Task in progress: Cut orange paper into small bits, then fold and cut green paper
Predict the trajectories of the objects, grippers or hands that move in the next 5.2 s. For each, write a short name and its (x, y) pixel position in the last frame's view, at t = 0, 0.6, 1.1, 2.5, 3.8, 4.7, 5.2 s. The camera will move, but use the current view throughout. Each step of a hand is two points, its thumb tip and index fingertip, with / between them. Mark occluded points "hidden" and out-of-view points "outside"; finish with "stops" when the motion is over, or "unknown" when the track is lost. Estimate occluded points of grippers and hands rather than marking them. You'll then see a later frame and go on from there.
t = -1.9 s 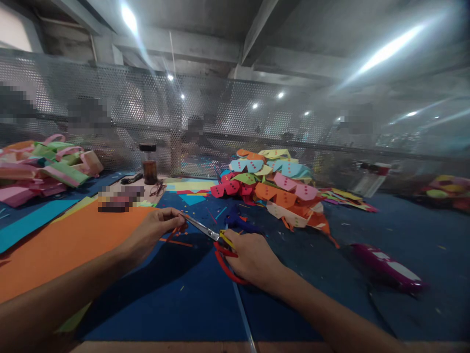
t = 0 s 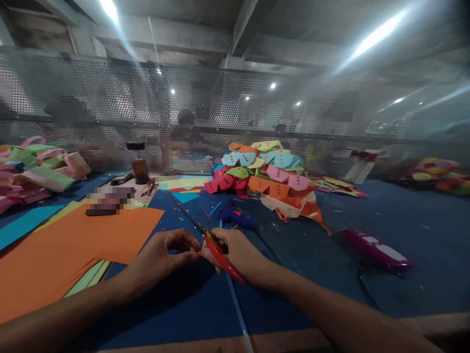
red and yellow handled scissors: (209, 240) (212, 227) (212, 229) (213, 233) stops
small folded orange paper strip: (199, 253) (180, 217) (175, 209) (176, 212) stops
left hand: (200, 254)/(200, 251) (182, 219)/(180, 222) (176, 213)/(175, 212) (179, 217)/(179, 221) stops
right hand: (199, 256)/(209, 255) (217, 240)/(216, 232) (215, 241)/(216, 230) (216, 243)/(217, 236) (215, 242)/(216, 235) (215, 244)/(217, 238) (217, 246)/(219, 240)

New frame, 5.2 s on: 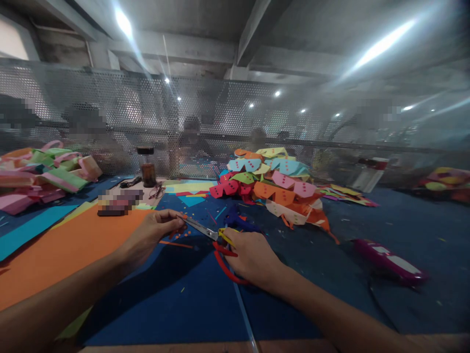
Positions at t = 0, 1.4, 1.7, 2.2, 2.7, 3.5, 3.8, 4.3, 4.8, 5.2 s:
small folded orange paper strip: (183, 219) (186, 223) (198, 240) (205, 256) (194, 230) (183, 213) stops
left hand: (186, 220)/(186, 223) (188, 222)/(186, 224) (201, 243)/(198, 238) (207, 257)/(206, 252) (196, 232)/(194, 235) (185, 216)/(184, 217) stops
right hand: (222, 250)/(225, 244) (218, 246)/(224, 246) (208, 249)/(214, 248) (206, 256)/(214, 255) (221, 248)/(222, 243) (220, 247)/(221, 238) (220, 248)/(221, 242) stops

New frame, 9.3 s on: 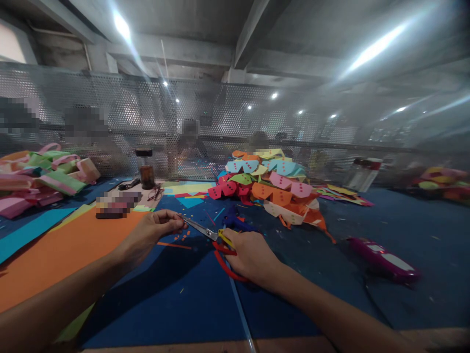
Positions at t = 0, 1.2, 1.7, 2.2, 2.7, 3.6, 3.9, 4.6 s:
small folded orange paper strip: (183, 222) (202, 252) (184, 215) (182, 215) (182, 216) stops
left hand: (185, 221)/(183, 222) (203, 254)/(201, 257) (185, 219)/(183, 221) (183, 218)/(182, 218) (184, 218)/(185, 218) (185, 219)/(184, 220) stops
right hand: (225, 249)/(225, 244) (212, 255)/(220, 255) (220, 249)/(218, 239) (219, 248)/(220, 241) (219, 250)/(222, 244) (222, 250)/(223, 244) (222, 250)/(223, 243) (221, 249)/(219, 238)

